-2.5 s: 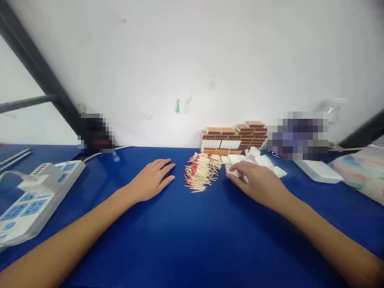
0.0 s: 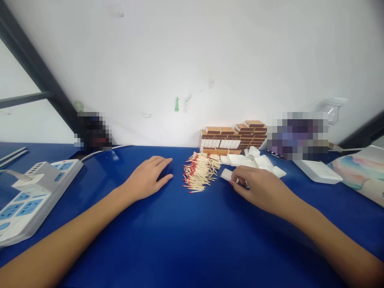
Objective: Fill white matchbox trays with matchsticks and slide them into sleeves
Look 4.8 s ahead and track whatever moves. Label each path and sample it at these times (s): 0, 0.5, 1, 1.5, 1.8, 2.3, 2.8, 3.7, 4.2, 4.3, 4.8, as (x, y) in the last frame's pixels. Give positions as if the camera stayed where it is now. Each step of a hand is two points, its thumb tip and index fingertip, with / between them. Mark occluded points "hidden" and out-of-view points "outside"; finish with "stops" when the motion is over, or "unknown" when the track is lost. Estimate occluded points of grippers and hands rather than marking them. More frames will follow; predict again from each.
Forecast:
white matchbox tray: (228, 175) (197, 206) (197, 207) (196, 204) (196, 203) (195, 199) stops
bunch of red-tipped matchsticks: hidden hidden hidden hidden hidden (202, 169) (204, 175) (194, 201) stops
left hand: (172, 175)/(173, 160) (193, 220)/(190, 201) (192, 214)/(193, 200) (192, 211)/(194, 196) (192, 209)/(194, 196) (190, 206)/(192, 194) (189, 204)/(192, 191) (190, 207)/(189, 195) stops
right hand: (235, 180)/(237, 184) (202, 212)/(202, 215) (196, 170)/(202, 172) (199, 171)/(205, 175) (203, 171)/(207, 175) (206, 169)/(211, 172) (210, 178)/(214, 181) (199, 198)/(203, 203) (202, 208)/(202, 212) (203, 207)/(202, 212) (196, 203)/(198, 208)

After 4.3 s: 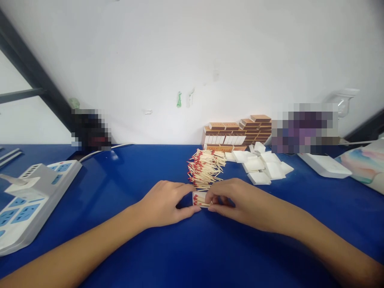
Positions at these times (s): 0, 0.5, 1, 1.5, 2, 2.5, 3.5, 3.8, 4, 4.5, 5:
white matchbox tray: (202, 199) (201, 199) (202, 200) (203, 200) (207, 203) (210, 204) (209, 204) (209, 204) (209, 205) (209, 203) (201, 191)
bunch of red-tipped matchsticks: (202, 202) (201, 199) (202, 201) (203, 201) (207, 204) (210, 205) (209, 205) (209, 205) (209, 206) (209, 204) (201, 193)
bunch of red-tipped matchsticks: hidden hidden hidden hidden hidden hidden hidden hidden hidden (206, 167) (212, 161)
left hand: (198, 207)/(197, 195) (199, 208)/(196, 197) (199, 209)/(196, 197) (199, 208)/(197, 195) (201, 212)/(201, 196) (204, 213)/(203, 196) (204, 213)/(203, 198) (203, 213)/(203, 197) (203, 213)/(203, 197) (203, 213)/(203, 197) (198, 199)/(196, 186)
right hand: (213, 207)/(212, 212) (205, 203)/(208, 208) (208, 204)/(216, 210) (212, 177)/(215, 180) (206, 171)/(209, 170) (206, 172)/(207, 169) (206, 169)/(209, 172) (205, 170)/(209, 172) (205, 170)/(210, 172) (208, 167)/(211, 171) (221, 162)/(223, 164)

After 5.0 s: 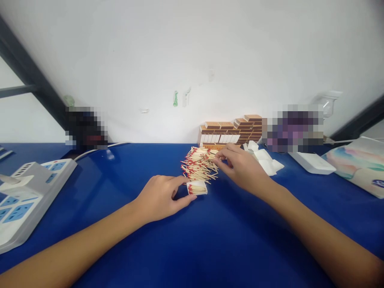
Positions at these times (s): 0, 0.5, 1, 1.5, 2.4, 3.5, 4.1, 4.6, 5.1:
white matchbox tray: (197, 188) (195, 184) (195, 183) (195, 184) (198, 190) (196, 192) (198, 196) stops
bunch of red-tipped matchsticks: (208, 159) (212, 155) (200, 168) (198, 177) (197, 188) (196, 191) (198, 196) stops
red-tipped matchstick: hidden hidden hidden hidden hidden hidden (190, 188) (191, 191) (191, 180)
left hand: (194, 196)/(191, 184) (192, 192)/(187, 183) (192, 192)/(187, 182) (192, 192)/(186, 182) (195, 198)/(189, 189) (196, 197)/(191, 189) (188, 194)/(189, 193) (184, 192)/(182, 196) (186, 184)/(186, 185)
right hand: (216, 159)/(218, 162) (219, 157)/(222, 159) (204, 170)/(208, 176) (206, 180)/(206, 183) (204, 187)/(205, 191) (203, 193)/(205, 198) (204, 185)/(205, 190) (212, 183)/(215, 189) (208, 184)/(213, 191)

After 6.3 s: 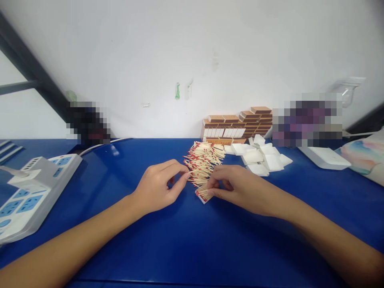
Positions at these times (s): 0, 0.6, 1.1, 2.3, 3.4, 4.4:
red-tipped matchstick: (193, 171) (194, 172) (194, 172) (194, 171) (200, 178) (202, 191)
left hand: (188, 176)/(188, 177) (188, 176)/(189, 177) (188, 177)/(190, 177) (187, 176)/(188, 177) (200, 184)/(198, 189) (200, 203)/(198, 192)
right hand: (208, 191)/(209, 197) (207, 194)/(206, 198) (207, 191)/(210, 196) (215, 183)/(214, 182) (197, 184)/(197, 182) (205, 194)/(208, 194)

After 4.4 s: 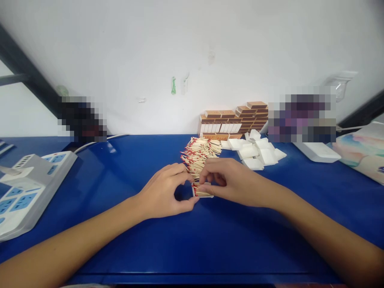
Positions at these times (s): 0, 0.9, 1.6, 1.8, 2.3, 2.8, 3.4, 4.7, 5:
left hand: (197, 197)/(195, 186) (194, 205)/(193, 194) (190, 201)/(190, 191) (190, 200)/(189, 191) (191, 199)/(188, 189) (190, 202)/(189, 192) (190, 198)/(187, 189) stops
right hand: (201, 188)/(205, 188) (201, 181)/(200, 181) (202, 181)/(206, 182) (205, 179)/(208, 180) (206, 177)/(210, 181) (206, 179)/(210, 182) (201, 187)/(206, 191) (222, 105)/(224, 105) (248, 103)/(266, 105)

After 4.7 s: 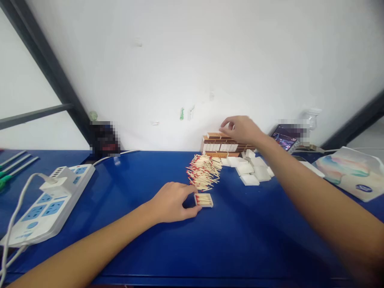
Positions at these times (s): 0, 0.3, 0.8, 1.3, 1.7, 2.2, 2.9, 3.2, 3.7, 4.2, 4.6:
white matchbox tray: (203, 200) (204, 201) (204, 202) (205, 199) (214, 189) (212, 180) (209, 176) hidden hidden hidden hidden
brown matchbox sleeve: hidden (252, 129) (211, 159) (190, 181) (197, 186) (197, 181) (200, 178) (200, 175) (184, 157) (181, 150) (184, 151)
bunch of red-tipped matchsticks: (203, 200) (204, 201) (204, 202) (205, 199) (214, 188) (212, 179) hidden hidden hidden hidden hidden
left hand: (200, 208)/(197, 201) (199, 209)/(197, 200) (201, 193)/(196, 167) (192, 192)/(187, 179) (196, 198)/(193, 180) (196, 191)/(193, 176) (200, 190)/(197, 174) (201, 189)/(195, 173) (186, 165)/(182, 156) (181, 153)/(179, 149) (184, 170)/(183, 167)
right hand: (222, 130)/(224, 129) (243, 128)/(258, 131) (215, 154)/(223, 164) (211, 208)/(213, 198) (220, 196)/(217, 185) (215, 186)/(215, 177) (208, 184)/(203, 172) (202, 200)/(203, 166) (210, 188)/(203, 183) (214, 183)/(213, 190) (230, 168)/(228, 170)

